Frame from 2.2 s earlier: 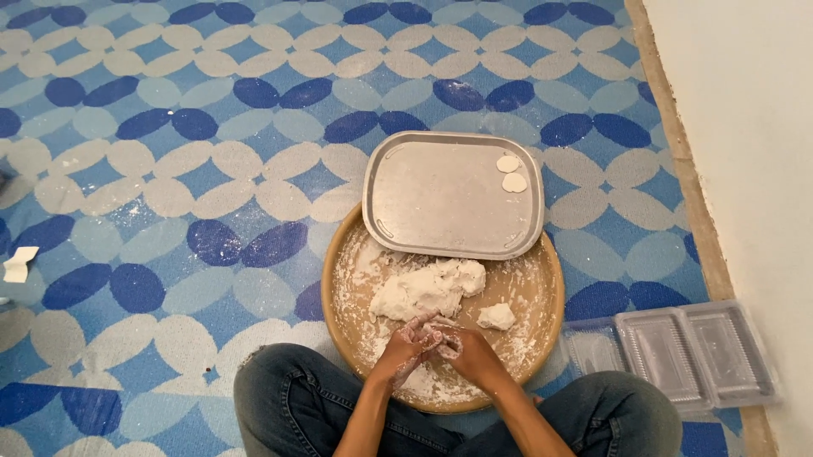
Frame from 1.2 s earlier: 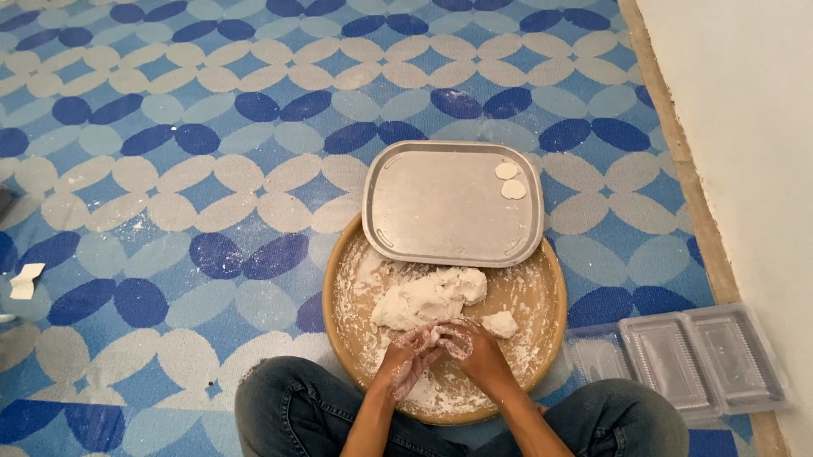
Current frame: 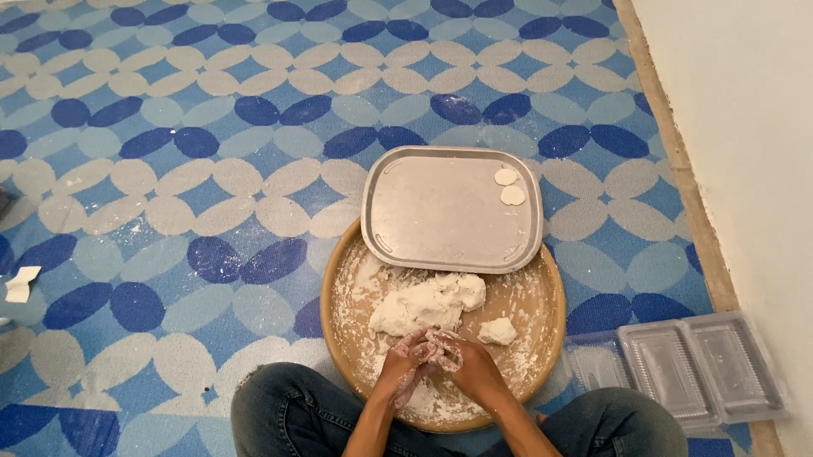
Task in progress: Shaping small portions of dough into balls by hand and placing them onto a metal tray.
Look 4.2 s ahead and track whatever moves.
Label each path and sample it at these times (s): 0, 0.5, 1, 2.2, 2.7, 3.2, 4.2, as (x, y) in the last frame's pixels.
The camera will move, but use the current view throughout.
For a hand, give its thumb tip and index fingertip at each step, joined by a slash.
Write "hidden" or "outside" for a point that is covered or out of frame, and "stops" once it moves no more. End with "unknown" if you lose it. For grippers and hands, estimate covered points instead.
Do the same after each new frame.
left hand: (430, 351)/(427, 330) (421, 353)/(430, 327) (428, 363)/(425, 332) (421, 359)/(428, 337) (428, 347)/(427, 328) (428, 333)/(437, 337) (416, 344)/(425, 327)
right hand: (433, 374)/(434, 337) (442, 364)/(439, 329) (433, 379)/(427, 342) (435, 363)/(432, 341) (516, 325)/(507, 308) (508, 329)/(538, 302) (431, 363)/(439, 317)

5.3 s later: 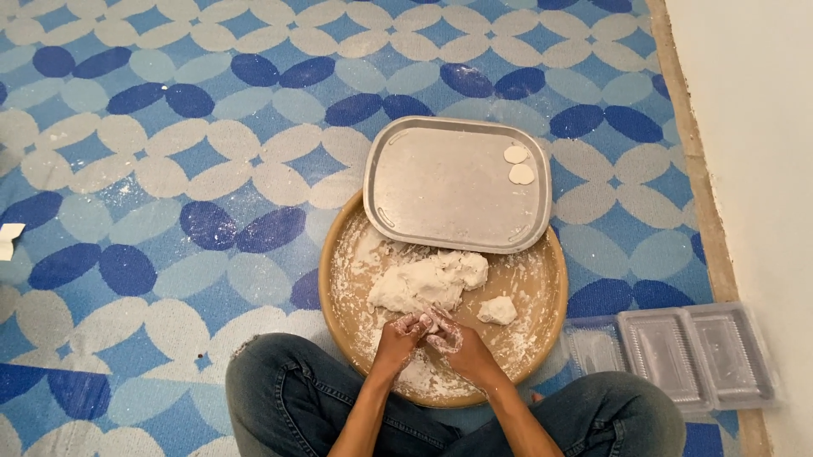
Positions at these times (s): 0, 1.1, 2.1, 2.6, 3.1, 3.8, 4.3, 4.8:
small white dough piece: (426, 322) (432, 337) (457, 324) (412, 312) (424, 319) (418, 320) (417, 321) (425, 319)
left hand: (429, 326)/(430, 328) (431, 341)/(439, 326) (442, 333)/(440, 305) (419, 316)/(419, 301) (430, 323)/(426, 301) (430, 319)/(432, 310) (409, 308)/(424, 301) (427, 316)/(436, 307)
right hand: (427, 352)/(429, 316) (440, 372)/(435, 351) (463, 304)/(454, 290) (471, 304)/(457, 292) (469, 304)/(460, 295) (479, 295)/(461, 295) stops

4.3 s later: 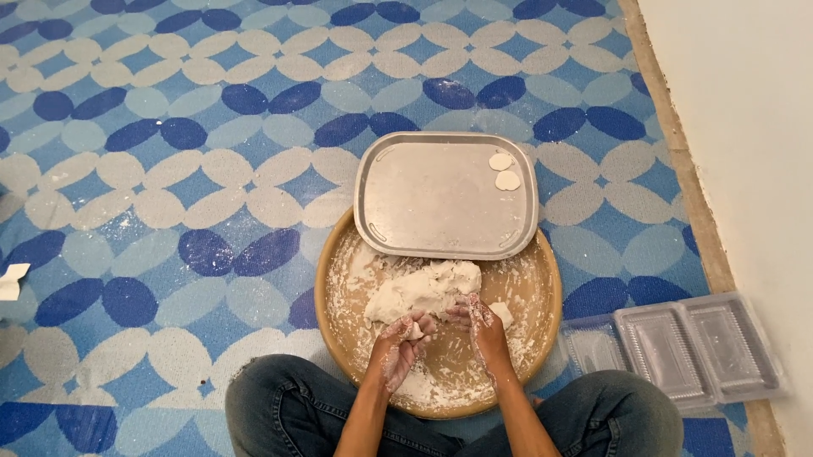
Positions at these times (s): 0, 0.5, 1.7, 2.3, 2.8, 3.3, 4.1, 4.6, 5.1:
small white dough piece: (414, 330) (421, 328) (387, 337) (420, 331) (417, 338) (426, 339) (440, 341) (438, 342) (438, 334)
left hand: (406, 317)/(421, 310) (423, 325)/(432, 316) (378, 318)/(381, 340) (422, 328)/(431, 321) (421, 335)/(429, 327) (397, 327)/(415, 325) (429, 345)/(440, 332) (425, 342)/(437, 340) (425, 347)/(431, 324)
right hand: (474, 301)/(456, 302) (474, 301)/(455, 301) (484, 296)/(462, 298) (480, 298)/(461, 300) (473, 299)/(455, 301) (472, 299)/(451, 302) (437, 370)/(438, 340) (434, 369)/(441, 335) (435, 362)/(443, 321)

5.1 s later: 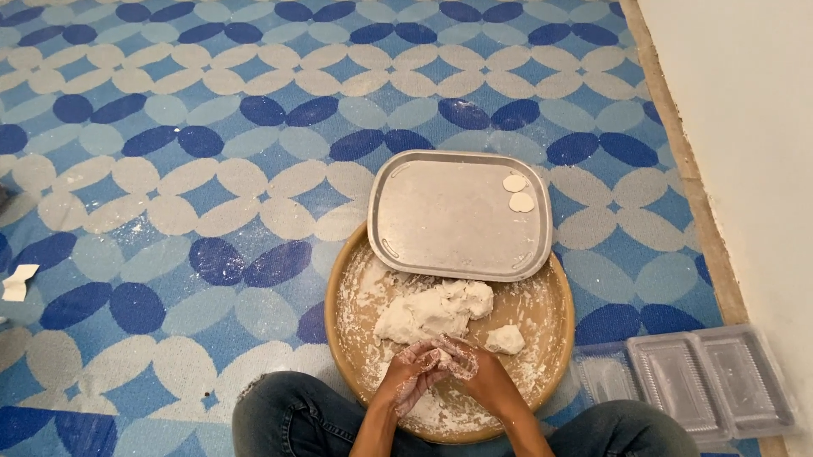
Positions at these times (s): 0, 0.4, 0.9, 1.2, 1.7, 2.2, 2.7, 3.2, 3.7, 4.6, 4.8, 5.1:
small white dough piece: (441, 357) (443, 351) (430, 343) (427, 349) (438, 357) (429, 349) (433, 358) (425, 359) (432, 357) (427, 356) (427, 354) (428, 347)
left hand: (426, 369)/(433, 345) (423, 345)/(437, 339) (421, 345)/(430, 335) (426, 358)/(429, 344) (431, 365)/(443, 349) (424, 357)/(429, 345) (418, 362)/(424, 356) (419, 351)/(424, 327) (422, 359)/(425, 335) (429, 354)/(435, 347) (427, 349)/(432, 340) (427, 346)/(438, 342)
right hand: (437, 387)/(446, 343) (453, 371)/(452, 345) (434, 380)/(436, 356) (442, 380)/(444, 344) (439, 369)/(437, 343) (437, 356)/(434, 336) (426, 379)/(441, 335) (434, 382)/(439, 334) (445, 370)/(444, 336) (461, 351)/(464, 319) (461, 358)/(464, 318) (467, 353)/(467, 317)

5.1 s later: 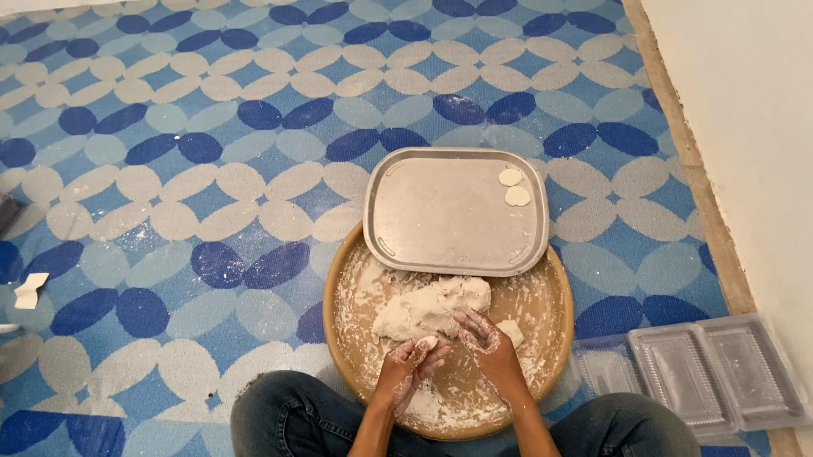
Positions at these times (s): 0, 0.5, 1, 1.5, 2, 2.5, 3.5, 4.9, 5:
small white dough piece: (427, 344) (427, 345) (425, 349) (417, 350) (419, 347) (412, 354) (444, 378) (455, 382) (454, 385)
left hand: (425, 343)/(437, 338) (426, 347)/(435, 332) (429, 348)/(436, 330) (404, 342)/(415, 339) (418, 346)/(436, 336) (399, 328)/(405, 362) (419, 334)/(468, 329) (438, 334)/(465, 318) (435, 333)/(472, 315)
right hand: (466, 348)/(466, 313) (466, 343)/(465, 315) (465, 346)/(467, 312) (469, 348)/(465, 312) (467, 339)/(466, 311) (466, 342)/(466, 310) (448, 349)/(425, 284) (492, 329)/(462, 279) (495, 330)/(464, 278)

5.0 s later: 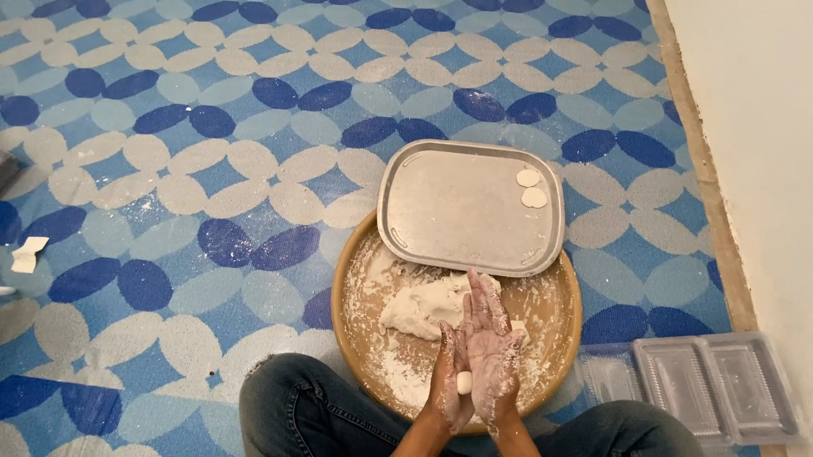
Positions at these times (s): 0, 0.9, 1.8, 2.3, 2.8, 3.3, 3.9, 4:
small white dough piece: (464, 382) hidden (448, 376) (435, 374) (422, 371) (431, 370) hidden hidden
left hand: (446, 329)/(481, 314) (432, 326)/(463, 300) (400, 318)/(455, 291) (406, 328)/(464, 304) (383, 313)/(433, 298) (405, 308)/(450, 298) (423, 345)/(446, 306) (400, 338)/(447, 301)
right hand: (516, 330)/(483, 276) (492, 341)/(465, 283) (503, 325)/(461, 274) (480, 326)/(477, 282) (432, 405)/(423, 360) (457, 367)/(455, 331) (430, 346)/(469, 288) (470, 333)/(466, 284)

